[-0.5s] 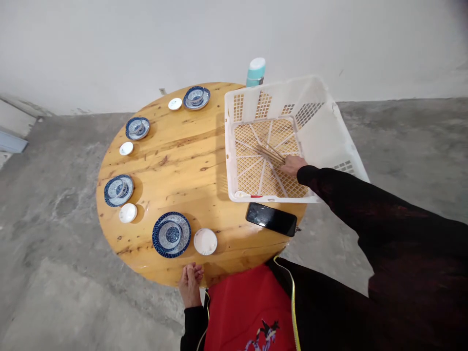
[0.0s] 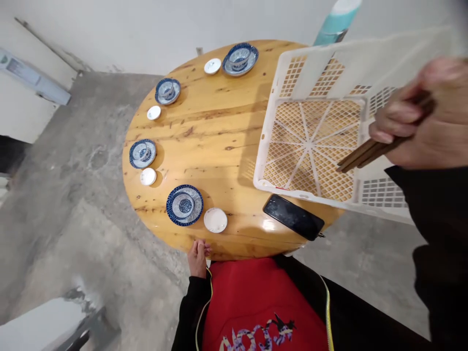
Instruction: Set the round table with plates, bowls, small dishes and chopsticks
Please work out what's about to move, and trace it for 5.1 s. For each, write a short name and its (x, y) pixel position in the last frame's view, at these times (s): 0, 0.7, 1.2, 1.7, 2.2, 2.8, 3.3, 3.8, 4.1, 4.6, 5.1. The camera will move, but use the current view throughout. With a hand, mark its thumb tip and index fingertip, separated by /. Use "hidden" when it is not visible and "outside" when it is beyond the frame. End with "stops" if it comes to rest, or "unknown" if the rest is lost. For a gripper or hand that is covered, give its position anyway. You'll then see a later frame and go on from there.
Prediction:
bundle of wooden chopsticks: (285, 157) (239, 177) (232, 152) (230, 134) (229, 131) (229, 133) (229, 134) (227, 134) stops
pair of wooden chopsticks: hidden hidden hidden hidden hidden hidden hidden hidden hidden (206, 184) (193, 201)
left hand: (202, 237)/(205, 242) (167, 235)/(174, 238) (171, 228)/(177, 231) (164, 229)/(173, 233) (162, 227)/(169, 232) (161, 230)/(168, 234) (161, 231)/(168, 234) (161, 232)/(167, 235) (161, 226)/(167, 229) (182, 217)/(187, 216) (190, 198)/(200, 202)

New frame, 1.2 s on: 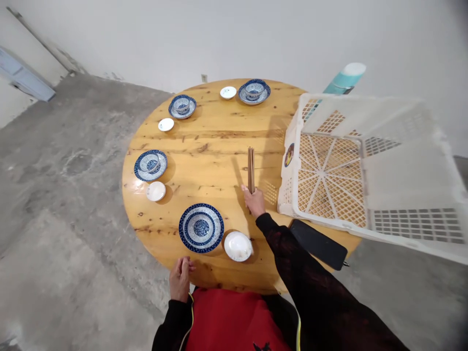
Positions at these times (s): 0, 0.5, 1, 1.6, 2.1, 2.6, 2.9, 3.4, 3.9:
bundle of wooden chopsticks: (251, 173) (245, 155) stops
pair of wooden chopsticks: hidden hidden hidden hidden hidden hidden hidden (236, 206) (223, 225)
left hand: (188, 256)/(191, 259) (178, 257)/(183, 261) (174, 255)/(179, 259) (172, 258)/(176, 262) (172, 259)/(176, 263) (172, 260)/(175, 263) (172, 253)/(177, 256) (206, 243)/(210, 242) (223, 221)/(230, 226)
right hand: (241, 186)/(246, 194) (238, 159)/(238, 162) (239, 163)/(242, 159) (238, 164)/(241, 161) (241, 163)/(244, 161) (240, 163)/(244, 163) (238, 165)/(239, 167) (235, 223)/(239, 225) (229, 254)/(234, 254)

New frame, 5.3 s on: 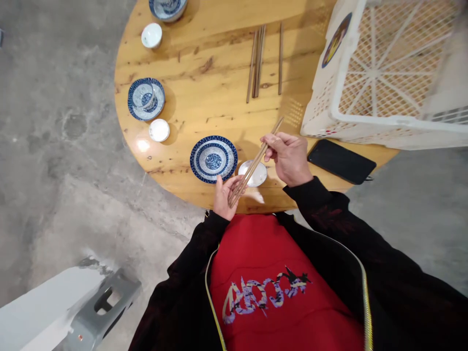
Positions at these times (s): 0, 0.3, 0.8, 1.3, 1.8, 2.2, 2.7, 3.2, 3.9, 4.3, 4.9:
pair of wooden chopsticks: (256, 162) (252, 174) (253, 172) (252, 170) (251, 168) (250, 167) (250, 168) (250, 168) (249, 173) stops
left hand: (218, 173)/(243, 176) (222, 179)/(241, 186) (240, 197)/(239, 204) (245, 194)/(245, 202) (247, 192)/(247, 200) (247, 192)/(248, 200) (247, 192)/(247, 200) (247, 192)/(246, 200) (226, 186)/(232, 197) (218, 187)/(228, 198) (217, 187)/(228, 197)
right hand: (264, 130)/(266, 143) (259, 148)/(261, 157) (256, 152)/(263, 158) (256, 148)/(265, 154) (252, 146)/(258, 152) (252, 146)/(256, 153) (250, 144)/(256, 151) (250, 142)/(255, 150) (274, 94)/(274, 93) unknown

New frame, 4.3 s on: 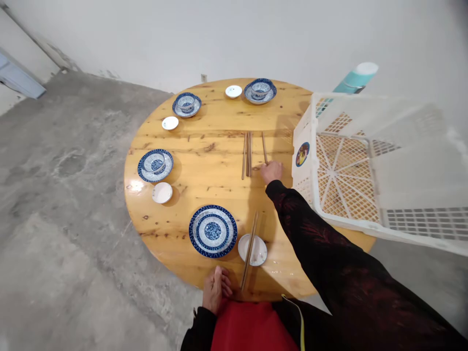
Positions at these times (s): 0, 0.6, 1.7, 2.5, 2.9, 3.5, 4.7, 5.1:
pair of wooden chopsticks: hidden (259, 152) (260, 174) (301, 227) (321, 250) (160, 300) (161, 196) (165, 191)
left hand: (219, 266)/(228, 276) (218, 264)/(228, 275) (219, 263)/(226, 272) (213, 299)/(220, 300) (235, 298)/(239, 291) (125, 340)/(141, 337) (138, 207)/(140, 214) (143, 202)/(144, 208)

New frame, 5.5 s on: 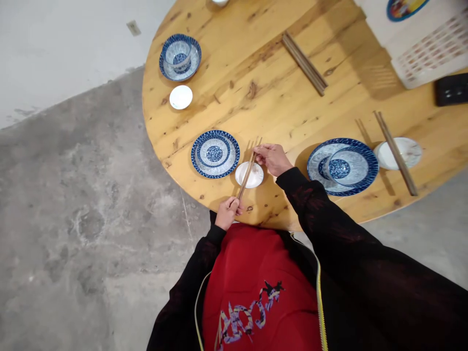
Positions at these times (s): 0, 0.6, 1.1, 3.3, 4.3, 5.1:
pair of wooden chopsticks: hidden hidden hidden hidden (184, 161) (177, 136)
left hand: (242, 198)/(240, 207) (228, 193)/(229, 200) (221, 194)/(223, 199) (220, 206)/(224, 208) (137, 224)/(148, 220) (122, 173)/(135, 177)
right hand: (248, 148)/(256, 153) (279, 129)/(280, 135) (310, 81)/(306, 82) unknown

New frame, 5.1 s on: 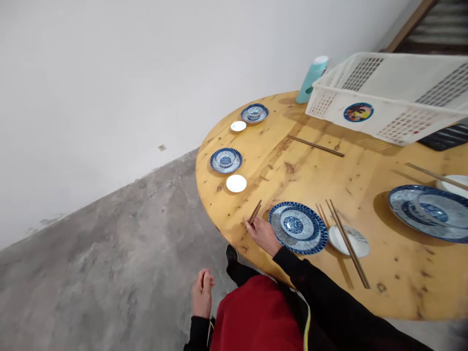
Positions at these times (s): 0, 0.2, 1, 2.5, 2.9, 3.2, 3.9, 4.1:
pair of wooden chopsticks: (254, 214) (258, 214) (238, 192) (241, 187) (241, 185) (242, 184) (238, 178) (238, 178)
left hand: (208, 271)/(211, 273) (209, 240)/(211, 245) (219, 202)/(216, 211) (221, 191)/(218, 194) (220, 186)/(220, 189) (224, 185)/(228, 187) (219, 188)/(218, 191) (220, 190)/(218, 192)
right hand: (247, 222)/(247, 226) (245, 219)/(244, 223) (226, 193)/(228, 198) (248, 184)/(248, 186) (247, 183)/(247, 184) (246, 183)/(245, 183) (242, 173)/(243, 177) (243, 175)/(243, 176)

